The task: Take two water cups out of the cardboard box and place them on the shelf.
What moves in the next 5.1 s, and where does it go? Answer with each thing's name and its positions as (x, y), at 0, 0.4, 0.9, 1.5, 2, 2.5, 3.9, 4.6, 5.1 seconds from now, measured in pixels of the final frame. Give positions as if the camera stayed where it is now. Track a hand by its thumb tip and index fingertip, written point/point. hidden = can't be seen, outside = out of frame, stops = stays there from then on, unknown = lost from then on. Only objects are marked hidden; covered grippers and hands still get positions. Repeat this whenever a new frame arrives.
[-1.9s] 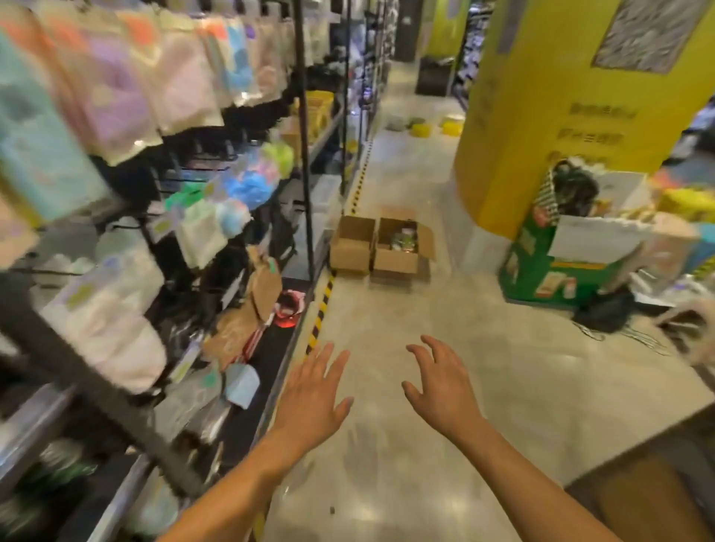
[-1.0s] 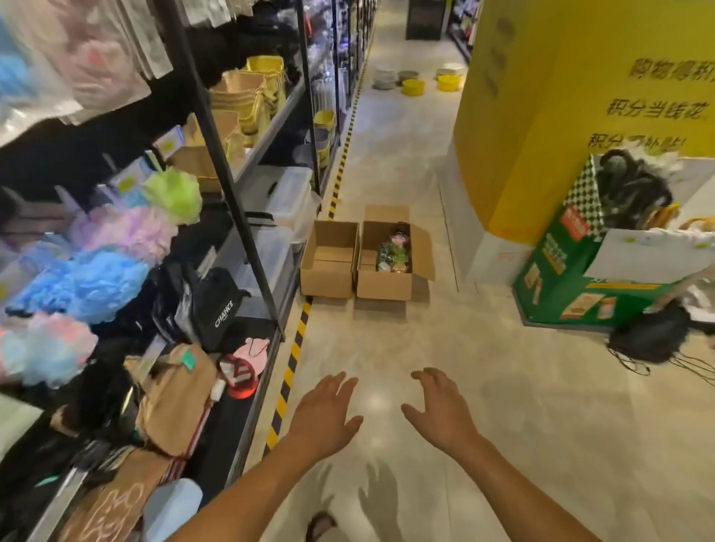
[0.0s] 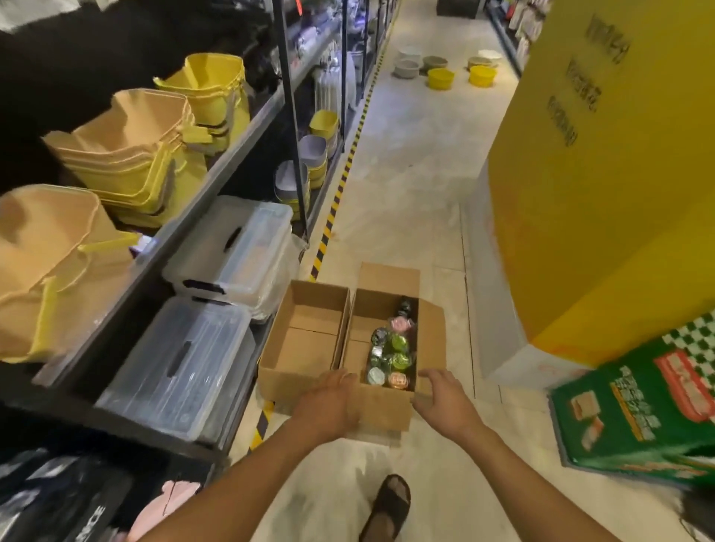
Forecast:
green gradient water bottle: (380, 338) (380, 338) (380, 338) (380, 338) (374, 328) (378, 311) (363, 202) (369, 201) (363, 229)
green gradient water bottle: (377, 356) (377, 356) (377, 356) (377, 356) (378, 351) (378, 348) (332, 218) (341, 231) (337, 269)
left hand: (356, 410)/(354, 374) (363, 318)/(357, 297) (363, 311)/(357, 300) (377, 353)/(365, 340) (378, 361)/(367, 339) (379, 354)/(370, 336) (322, 179)/(311, 183) (328, 203)/(325, 213) (309, 239)/(309, 248)
right hand: (412, 397)/(420, 373) (402, 305)/(403, 289) (392, 300)/(389, 289) (387, 334)/(370, 316) (380, 331)/(371, 317) (386, 314)/(379, 297) (355, 163)/(360, 164) (357, 171)/(349, 179) (344, 183)/(332, 216)

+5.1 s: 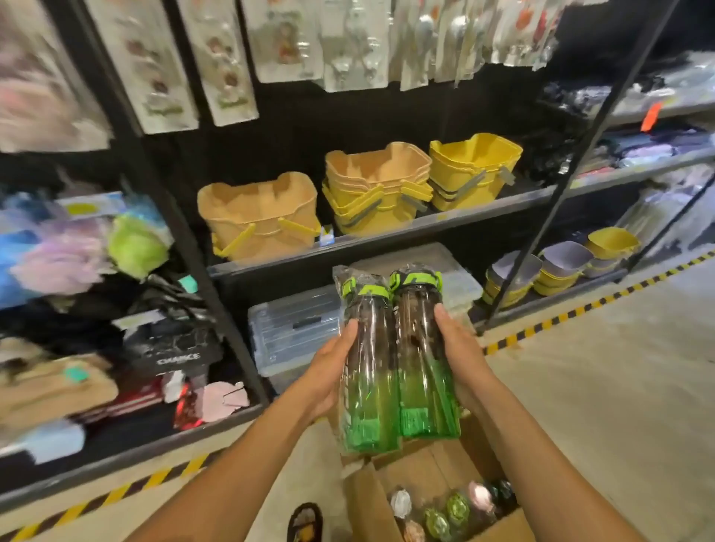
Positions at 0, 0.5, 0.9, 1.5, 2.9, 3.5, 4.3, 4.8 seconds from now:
green gradient water bottle: (423, 355) (251, 385) outside outside hidden outside outside outside
green gradient water bottle: (370, 364) (182, 421) outside hidden hidden outside outside outside
left hand: (356, 319)/(369, 327) (157, 372)/(193, 366) outside unknown
right hand: (433, 302)/(413, 320) (245, 343)/(256, 335) outside outside unknown

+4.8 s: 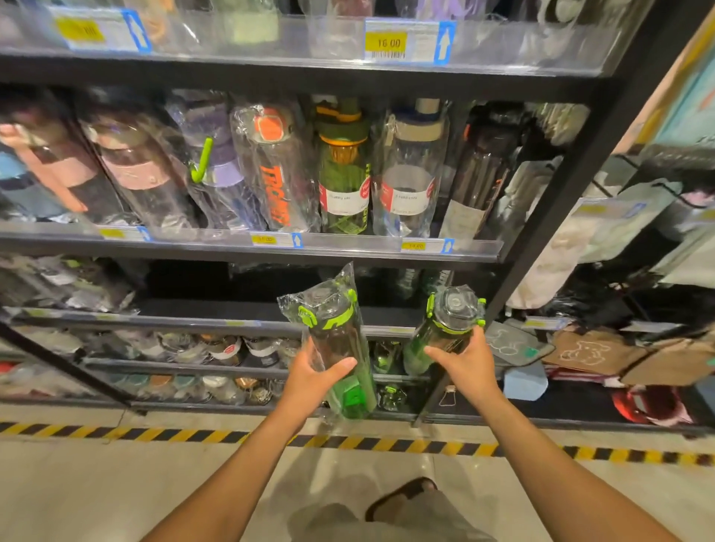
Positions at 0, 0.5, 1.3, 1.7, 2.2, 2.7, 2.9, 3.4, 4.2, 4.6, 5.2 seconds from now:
green gradient water bottle: (442, 330) (448, 302) (442, 295) stops
green gradient water bottle: (338, 349) (337, 337) (333, 334) (328, 333) (338, 322) (376, 306) (391, 304) (403, 303) (396, 295) stops
left hand: (352, 366)/(338, 342) (351, 358)/(335, 346) (351, 357)/(337, 341) (344, 358)/(335, 339) (354, 344)/(342, 330) (398, 328)/(377, 313) (408, 324)/(386, 301) (412, 325)/(399, 285) (407, 299)/(402, 299) (412, 304)/(409, 300) (399, 337)/(375, 301)
right hand: (425, 352)/(452, 324) (423, 321)/(444, 311) (423, 307)/(453, 297) (423, 302)/(453, 297) (416, 312)/(456, 310) (446, 346)/(459, 337) (466, 344)/(485, 342) (462, 326)/(477, 321) (462, 329)/(473, 320) (463, 329)/(474, 318) (471, 340)/(481, 333)

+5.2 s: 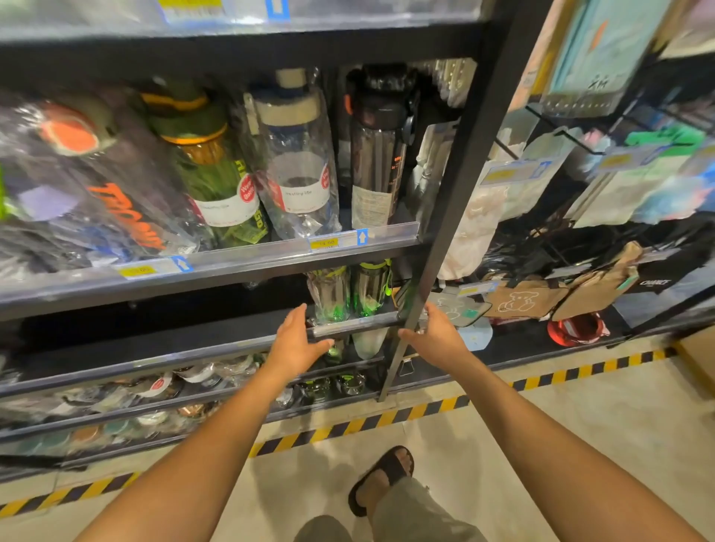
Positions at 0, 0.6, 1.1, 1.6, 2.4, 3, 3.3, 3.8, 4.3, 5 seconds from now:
left hand: (333, 340)/(302, 304) (411, 356)/(405, 298) outside outside outside outside outside outside outside outside
right hand: (405, 331)/(414, 318) (482, 343)/(503, 299) outside outside outside outside outside outside outside outside

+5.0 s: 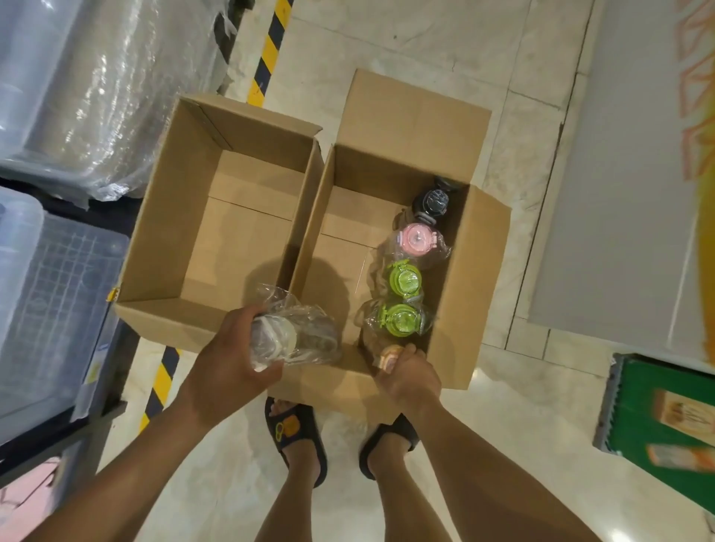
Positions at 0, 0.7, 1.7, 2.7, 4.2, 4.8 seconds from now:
clear bottle with white lid: (290, 338) outside hidden hidden hidden hidden
peach bottle with orange lid: (387, 356) (401, 507) hidden hidden hidden hidden
left hand: (284, 366)/(268, 311) outside unknown
right hand: (377, 366)/(408, 352) outside/(455, 444) unknown

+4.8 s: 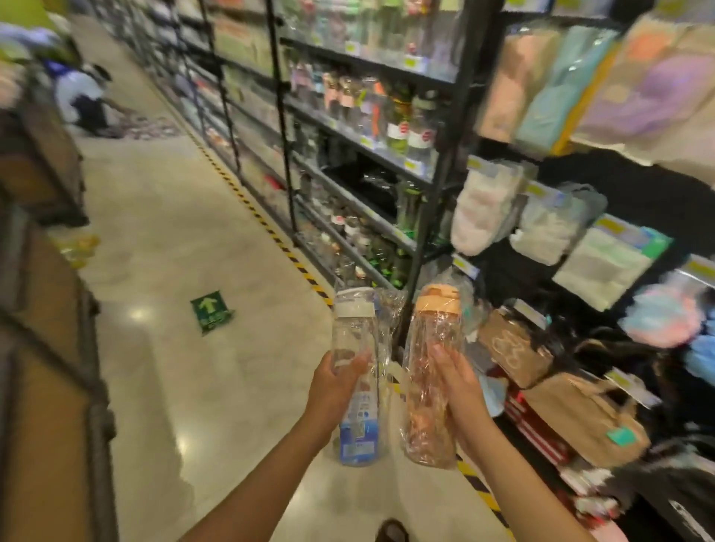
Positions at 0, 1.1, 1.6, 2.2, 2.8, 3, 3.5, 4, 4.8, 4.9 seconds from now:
clear bottle with white lid: (357, 377) (209, 234) (232, 193) (300, 170) (325, 159) (325, 158) (326, 165) stops
peach bottle with orange lid: (432, 375) (267, 220) (273, 189) (332, 173) (347, 164) (343, 162) (365, 175) (378, 180) (388, 198) (389, 199)
left hand: (370, 353)/(358, 357) (213, 215)/(209, 227) (239, 179)/(237, 189) (305, 161)/(306, 167) (330, 153)/(333, 156) (329, 155)/(332, 154) (328, 164)/(331, 162) (327, 168)/(329, 166) (324, 175)/(325, 168) (325, 174)/(325, 168)
right hand: (432, 350)/(429, 343) (261, 201)/(261, 211) (269, 167)/(277, 185) (332, 156)/(338, 169) (340, 147)/(362, 166) (335, 149)/(355, 167) (355, 175)/(372, 176) (366, 184)/(384, 179) (383, 195)/(392, 202) (384, 195)/(393, 203)

